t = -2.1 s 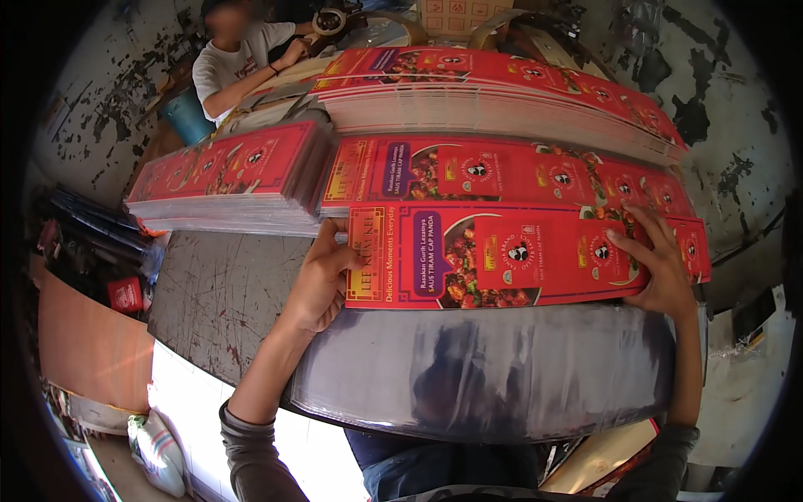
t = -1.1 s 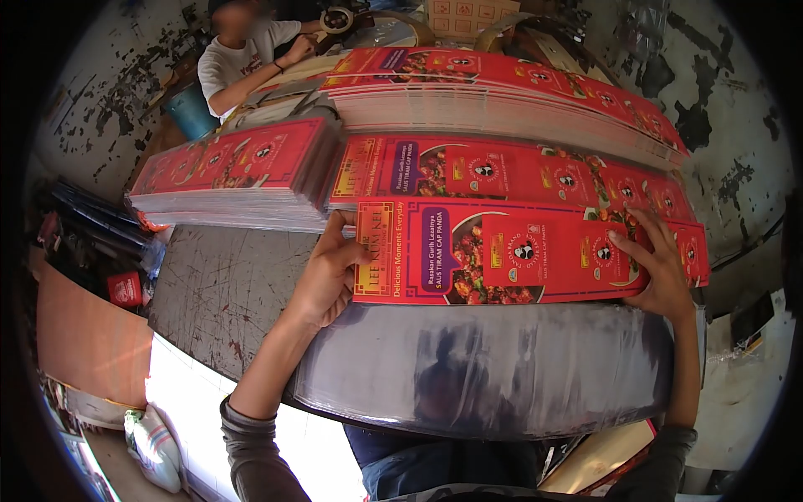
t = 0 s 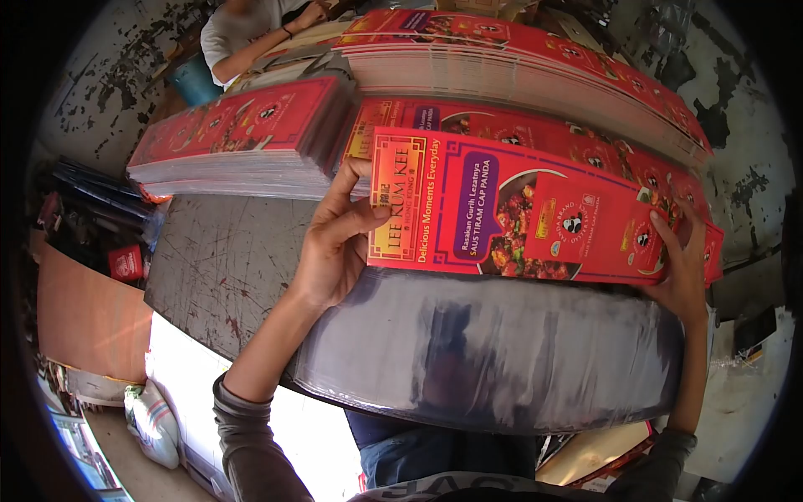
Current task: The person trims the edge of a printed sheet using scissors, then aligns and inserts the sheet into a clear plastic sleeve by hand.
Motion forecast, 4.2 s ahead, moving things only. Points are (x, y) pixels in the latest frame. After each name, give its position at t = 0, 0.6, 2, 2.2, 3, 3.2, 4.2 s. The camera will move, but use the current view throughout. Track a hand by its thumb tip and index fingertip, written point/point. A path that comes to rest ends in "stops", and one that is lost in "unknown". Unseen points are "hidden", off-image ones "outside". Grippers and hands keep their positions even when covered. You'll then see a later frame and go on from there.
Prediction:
long red printed sheet: (577, 221) (577, 231) (557, 200) (557, 200) (557, 210) (549, 225) (554, 316)
long red printed sheet: (527, 38) (527, 38) (527, 38) (527, 38) (527, 38) (527, 38) (547, 48)
left hand: (381, 211)/(383, 169) (361, 186)/(373, 161) (342, 206)/(344, 147) (358, 210)/(358, 149) (408, 221)/(343, 140) (348, 177)/(330, 144) (394, 217)/(394, 190)
right hand: (638, 277)/(656, 213) (633, 288)/(652, 222) (733, 228)/(722, 219) (729, 226)/(720, 219) (731, 225)/(714, 229) (726, 225)/(717, 243) (604, 90)/(620, 75)

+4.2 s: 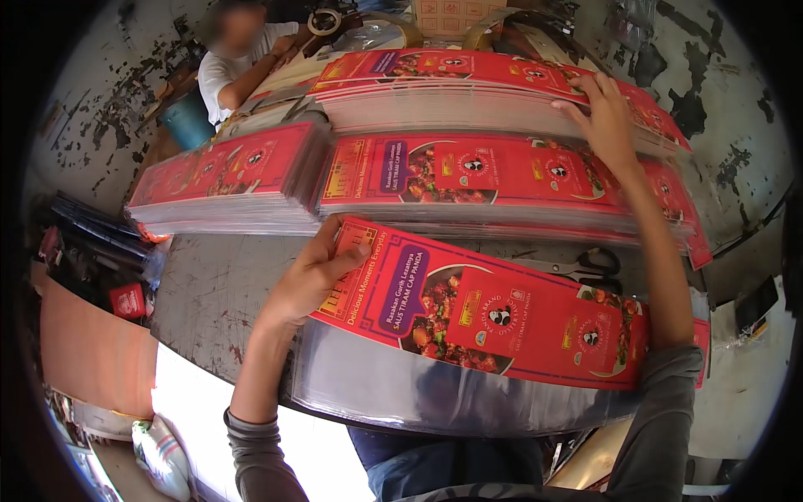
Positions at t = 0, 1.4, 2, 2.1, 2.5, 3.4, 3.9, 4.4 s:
right hand: (560, 101)/(576, 82) (569, 123)/(567, 79) stops

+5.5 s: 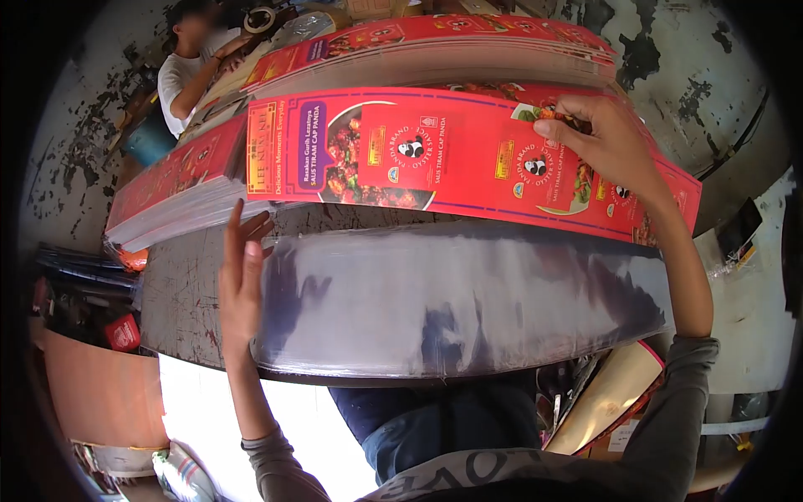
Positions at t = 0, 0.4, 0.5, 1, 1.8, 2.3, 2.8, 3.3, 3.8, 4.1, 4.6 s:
long red printed sheet: (467, 153) (414, 200) (418, 202) (419, 202) (419, 205) (418, 203) (415, 190) (238, 195) (152, 175) (173, 183) (413, 218)
clear plastic sleeve: (458, 299) (458, 299) (458, 299) (458, 299) (458, 299) (449, 312) (450, 307) (454, 311) (447, 309) (442, 313) (437, 321)
left hand: (239, 235)/(246, 204) (304, 286)/(289, 268) (302, 285)/(287, 272) (293, 285)/(284, 273) (296, 289)/(285, 269) (289, 296)/(282, 282) (280, 291)/(281, 285) (290, 311)/(279, 303) (284, 307)/(278, 283) (280, 301)/(267, 274) (264, 283)/(255, 264)
right hand: (535, 131)/(571, 142) (459, 157)/(488, 156) (462, 157)/(489, 155) (469, 150)/(498, 148) (470, 153)/(492, 152) (467, 153)/(491, 154) (463, 140)/(497, 142) (253, 125)/(300, 126) (141, 118)/(159, 108) (146, 125)/(178, 125) (475, 169)/(497, 175)

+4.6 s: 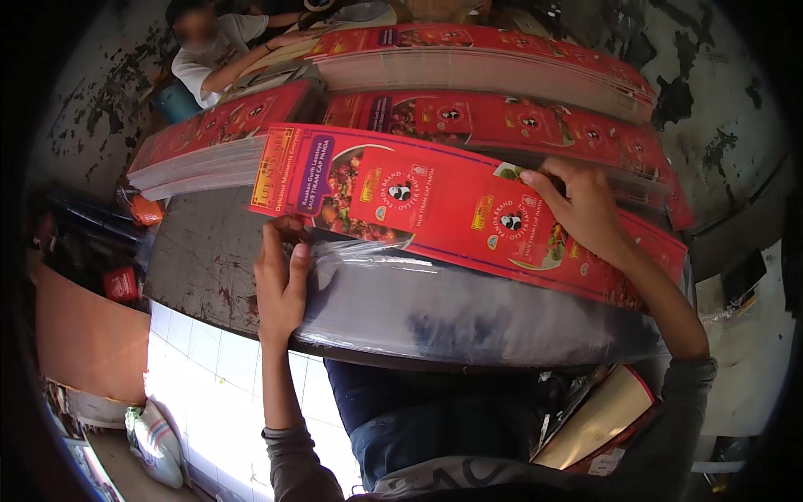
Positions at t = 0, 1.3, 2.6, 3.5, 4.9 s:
long red printed sheet: (462, 208) (504, 224) (506, 218) (507, 222) (494, 238)
clear plastic sleeve: (477, 305) (447, 299) (444, 297) (443, 296) (458, 295)
left hand: (307, 243)/(296, 225) (294, 230)/(294, 206) (296, 227)/(294, 208) (296, 227)/(297, 208) (294, 232)/(304, 191)
right hand: (527, 174)/(542, 183) (570, 207)/(588, 196) (569, 196)/(588, 191) (578, 199)/(593, 192) (553, 212)/(571, 208)

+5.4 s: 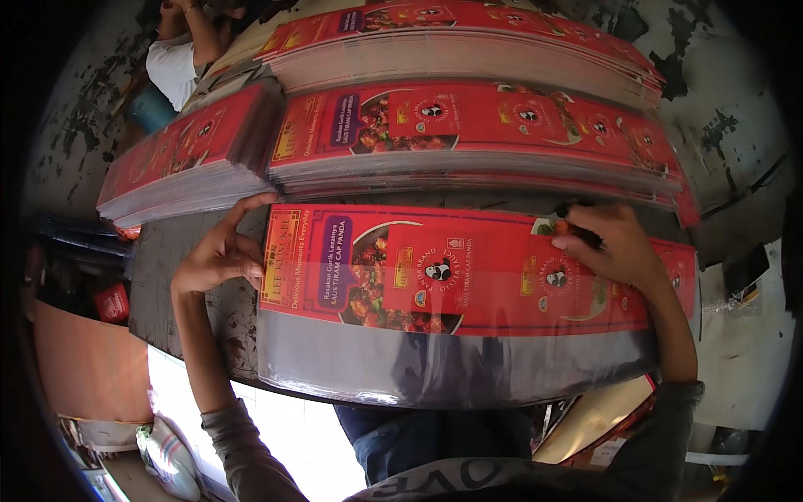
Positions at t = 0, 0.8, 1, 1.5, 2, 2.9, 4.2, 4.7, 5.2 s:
long red printed sheet: (492, 270) (489, 279) (491, 281) (524, 285) (502, 281) stops
clear plastic sleeve: (467, 336) (474, 335) (480, 339) (513, 349) (496, 345) (485, 332) (493, 328) (498, 326) (492, 331)
left hand: (262, 274)/(267, 198) (264, 270)/(274, 207) (265, 268)/(273, 210) (336, 286)/(303, 222) unknown
right hand: (558, 243)/(577, 233) (578, 296)/(557, 226) (575, 288)/(560, 226) (516, 381)/(501, 291) (597, 334)/(596, 267) (678, 272)/(686, 243) stops

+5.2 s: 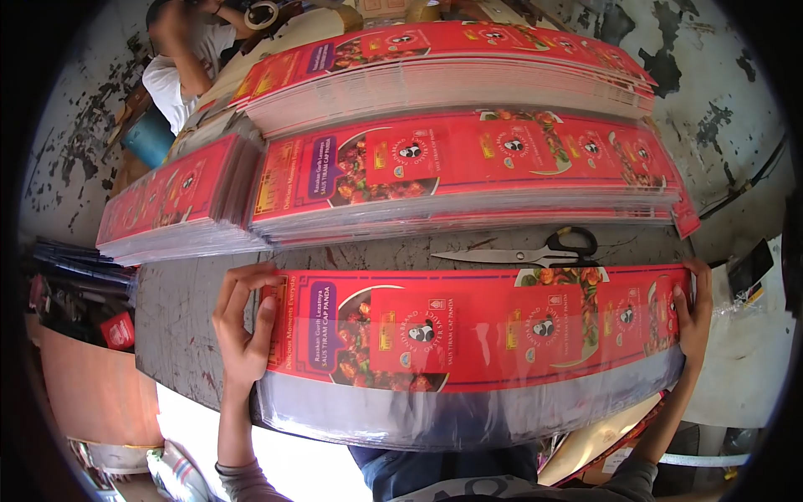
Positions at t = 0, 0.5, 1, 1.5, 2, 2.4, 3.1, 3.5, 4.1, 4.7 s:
long red printed sheet: (482, 330) (482, 330) (484, 336) (484, 339) (477, 338) (480, 341) (479, 352) (480, 357) (478, 369) (479, 378)
left hand: (267, 298)/(274, 284) (265, 298)/(274, 283) (264, 297)/(271, 284) (264, 298)/(271, 286) (263, 300)/(270, 286) (267, 299)/(273, 283) (268, 297)/(275, 286) (269, 296)/(276, 293) (276, 312)/(278, 300) (279, 303)/(271, 298)
right hand: (680, 287)/(687, 264) (680, 288)/(687, 265) (681, 288)/(688, 264) (681, 287)/(688, 267) (679, 287)/(688, 266) (678, 288)/(689, 268) (677, 288)/(689, 273) (677, 288)/(690, 276) stops

